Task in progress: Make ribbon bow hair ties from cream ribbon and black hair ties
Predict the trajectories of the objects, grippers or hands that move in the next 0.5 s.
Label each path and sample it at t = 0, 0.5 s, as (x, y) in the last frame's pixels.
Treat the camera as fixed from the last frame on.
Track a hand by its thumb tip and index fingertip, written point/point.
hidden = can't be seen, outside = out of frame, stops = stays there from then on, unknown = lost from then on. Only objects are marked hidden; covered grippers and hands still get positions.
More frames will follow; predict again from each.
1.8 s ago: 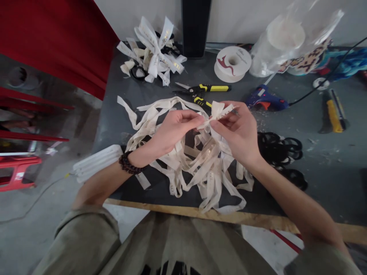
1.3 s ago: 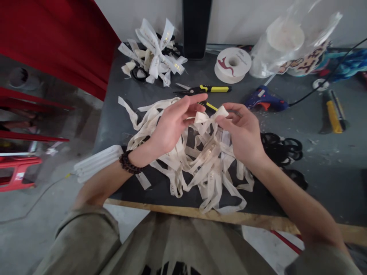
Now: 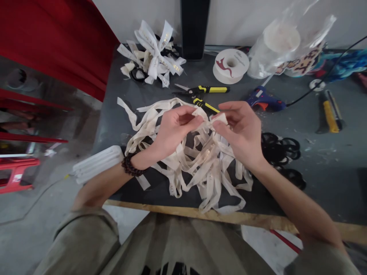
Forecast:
right hand: (212, 122)/(219, 108) (205, 126)/(207, 125)

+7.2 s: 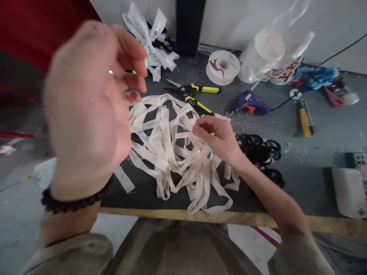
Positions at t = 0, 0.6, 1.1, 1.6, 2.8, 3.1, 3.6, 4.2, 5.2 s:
cream ribbon bow: (200, 126) (197, 123) (194, 131) (194, 126) (195, 121) (197, 121) (196, 120) (197, 122) (195, 124)
left hand: (156, 50)/(164, 62) (196, 122)/(190, 130) (194, 131)/(192, 135) (190, 125)/(189, 123) (196, 129)/(194, 124) (195, 129)/(194, 121) (196, 127)/(192, 119) (196, 126)/(194, 124) (197, 130)/(186, 131)

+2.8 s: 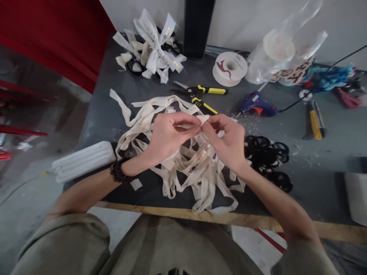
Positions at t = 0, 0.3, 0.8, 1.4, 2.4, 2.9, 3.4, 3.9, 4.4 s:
left hand: (203, 130)/(201, 125) (202, 130)/(201, 123) (203, 128)/(199, 120) (203, 128)/(201, 125) (204, 131)/(193, 132) (202, 131)/(206, 129) (203, 129)/(198, 129) (198, 129)/(196, 126) (200, 127)/(197, 123)
right hand: (204, 124)/(202, 127) (204, 124)/(203, 127) (204, 125)/(203, 128) (205, 125)/(202, 127) (205, 129)/(201, 130) (206, 130)/(202, 130) (203, 126)/(202, 128) (196, 129)/(201, 131) (203, 126)/(203, 129)

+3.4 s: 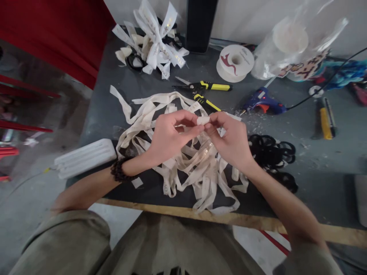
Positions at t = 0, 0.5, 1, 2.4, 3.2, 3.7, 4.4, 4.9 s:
left hand: (204, 128)/(200, 127) (200, 127)/(197, 125) (202, 126)/(198, 121) (202, 125)/(198, 113) (201, 126)/(196, 119) (204, 126)/(200, 122) (194, 122)/(196, 116) (195, 124)/(199, 124)
right hand: (205, 124)/(204, 126) (197, 127)/(203, 129) (205, 124)/(205, 127) (210, 120)/(214, 115) (202, 124)/(205, 124) (202, 125)/(204, 126) stops

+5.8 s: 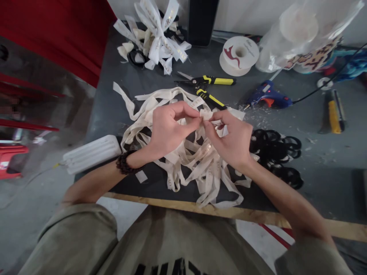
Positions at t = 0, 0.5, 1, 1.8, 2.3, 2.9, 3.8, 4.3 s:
cream ribbon bow: (206, 117) (206, 115) (204, 116) (205, 118) (205, 118) (205, 116) (213, 128) (218, 139)
left hand: (202, 118)/(199, 118) (202, 119)/(195, 99) (199, 118)/(195, 95) (199, 118)/(197, 102) (203, 116)/(195, 105) (195, 104)/(187, 102) (209, 127)/(202, 120) (208, 137)/(211, 135)
right hand: (208, 121)/(208, 123) (208, 120)/(211, 124) (202, 122)/(219, 93) (202, 124)/(220, 90) (206, 121)/(225, 86) (214, 115)/(225, 87) (269, 101)/(286, 95) (261, 103)/(279, 95)

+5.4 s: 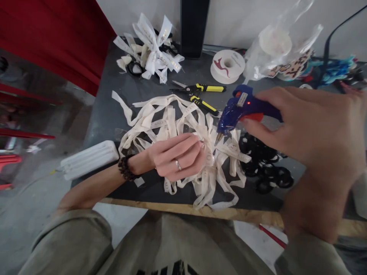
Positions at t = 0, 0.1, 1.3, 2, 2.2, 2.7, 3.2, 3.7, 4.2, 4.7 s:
blue hot glue gun: (245, 106) (243, 105) (229, 107) hidden hidden (225, 105) (233, 93) (237, 91) (253, 92) (247, 98)
right hand: (247, 116)/(259, 100) (246, 115)/(259, 99) (245, 114)/(252, 96) (247, 109)/(251, 95) (247, 110)/(250, 97) (254, 108)/(252, 97) (256, 102)/(259, 81) (252, 101)/(263, 83) (261, 99)/(265, 95) (250, 102)/(260, 96)

